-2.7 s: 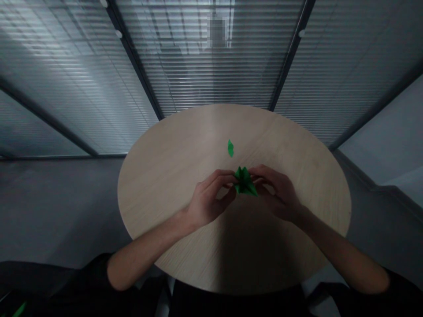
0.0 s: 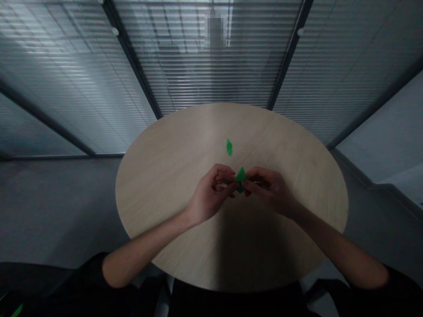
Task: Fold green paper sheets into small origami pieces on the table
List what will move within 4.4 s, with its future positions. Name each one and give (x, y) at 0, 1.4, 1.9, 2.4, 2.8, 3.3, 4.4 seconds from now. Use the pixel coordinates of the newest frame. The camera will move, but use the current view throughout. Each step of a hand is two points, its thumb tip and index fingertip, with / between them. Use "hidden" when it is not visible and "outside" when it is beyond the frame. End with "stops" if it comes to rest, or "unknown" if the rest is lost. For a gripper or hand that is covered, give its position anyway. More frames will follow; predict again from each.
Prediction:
green folded origami paper: (241, 179) (236, 191) (235, 192) (236, 192) (234, 192) (237, 180) (239, 173)
left hand: (239, 185)/(233, 177) (236, 179)/(229, 192) (237, 178)/(229, 193) (238, 179)/(229, 195) (235, 177)/(227, 193) (237, 181)/(233, 195) (232, 182)/(232, 173)
right hand: (241, 184)/(242, 185) (231, 199)/(236, 208) (230, 200)/(237, 209) (231, 200)/(235, 212) (231, 200)/(236, 209) (233, 188)/(240, 202) (241, 180)/(241, 192)

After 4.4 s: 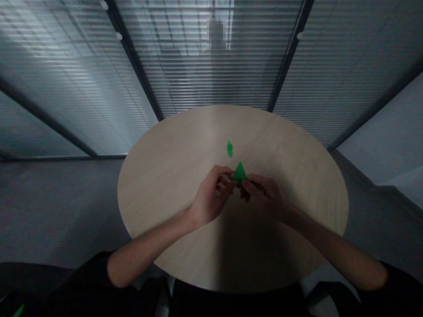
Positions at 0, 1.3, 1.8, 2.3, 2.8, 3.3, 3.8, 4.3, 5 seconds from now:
left hand: (233, 183)/(232, 175) (239, 183)/(233, 185) (237, 186)/(237, 181) (235, 183)/(232, 175) (235, 184)/(234, 180) (237, 185)/(236, 180) (237, 184)/(238, 183) (238, 185)/(237, 184) (240, 184)/(240, 182)
right hand: (242, 182)/(242, 194) (240, 183)/(240, 194) (243, 182)/(240, 193) (242, 182)/(243, 192) (242, 182)/(239, 189) (242, 183)/(244, 192) (244, 185)/(240, 176) (243, 186)/(239, 178) (245, 184)/(245, 173)

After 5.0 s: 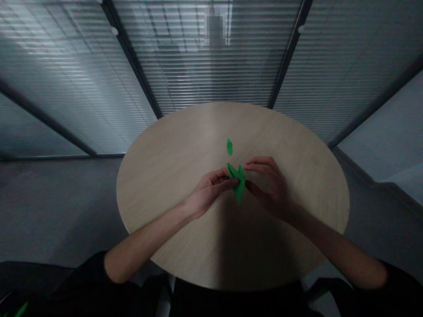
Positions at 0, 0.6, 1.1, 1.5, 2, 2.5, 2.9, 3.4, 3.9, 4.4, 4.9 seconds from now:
left hand: (240, 181)/(240, 180) (234, 183)/(239, 181) (231, 188)/(238, 184) (235, 188)/(235, 174) (233, 190)/(240, 180) (234, 188)/(236, 181) (238, 181)/(233, 178) (238, 183)/(229, 178) (239, 181)/(229, 176) (241, 180)/(237, 186) (242, 183)/(235, 189)
right hand: (244, 182)/(245, 170) (241, 180)/(242, 175) (242, 184)/(239, 185) (244, 181)/(243, 181) (242, 184)/(242, 183) (244, 183)/(240, 187) (240, 181)/(237, 185) (242, 181)/(241, 185) stops

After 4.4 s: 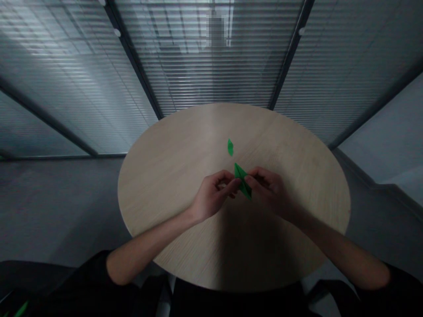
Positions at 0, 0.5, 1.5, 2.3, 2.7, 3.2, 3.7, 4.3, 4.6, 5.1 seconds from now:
green folded origami paper: (243, 180) (242, 182) (241, 190) (240, 184) (240, 181) (239, 185) (240, 186) (235, 186) stops
left hand: (242, 181)/(238, 186) (242, 183)/(236, 190) (241, 179)/(235, 191) (236, 174)/(233, 189) (234, 174)/(231, 188) (240, 182)/(237, 184) (236, 183)/(236, 183) (230, 187)/(235, 186) stops
right hand: (244, 178)/(245, 184) (242, 179)/(243, 186) (238, 182)/(241, 190) (241, 186)/(245, 193) (242, 177)/(244, 187) (237, 183)/(241, 191) (239, 177)/(236, 180) (242, 186)/(235, 185) (242, 186)/(236, 185) (239, 190)/(237, 190)

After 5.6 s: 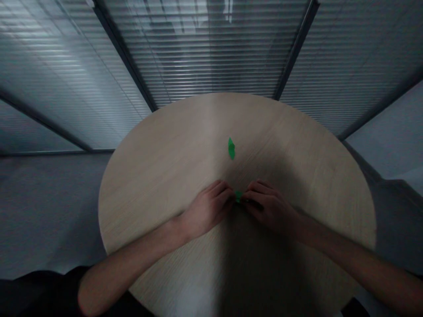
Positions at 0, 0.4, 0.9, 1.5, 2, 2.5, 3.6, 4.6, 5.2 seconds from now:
left hand: (235, 201)/(238, 202) (236, 203)/(239, 203) (234, 202)/(234, 204) (233, 200)/(231, 205) (234, 202)/(232, 204) (234, 202)/(234, 204) (232, 201)/(232, 199) stops
right hand: (243, 201)/(240, 203) (243, 202)/(240, 203) (242, 201)/(243, 202) (242, 198)/(245, 202) (243, 201)/(245, 202) (243, 200)/(243, 203) (243, 200)/(246, 200) (247, 201)/(252, 202) (250, 201)/(255, 203)

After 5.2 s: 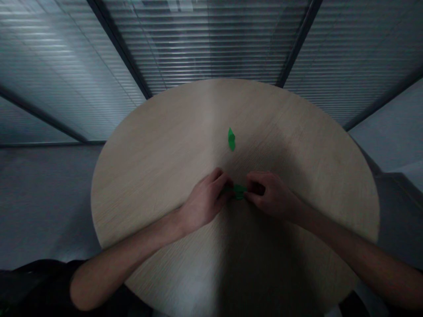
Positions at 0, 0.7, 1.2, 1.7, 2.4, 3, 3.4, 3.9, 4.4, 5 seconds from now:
left hand: (231, 192)/(232, 191) (228, 183)/(234, 182) (233, 194)/(235, 191) (233, 196)/(236, 194) (232, 197)/(233, 199) (231, 194)/(229, 199) (232, 194)/(228, 199) (232, 192)/(228, 199) stops
right hand: (250, 194)/(255, 195) (244, 194)/(238, 188) (246, 194)/(240, 190) (245, 193)/(242, 195) (244, 196)/(243, 197) (245, 195)/(245, 195) stops

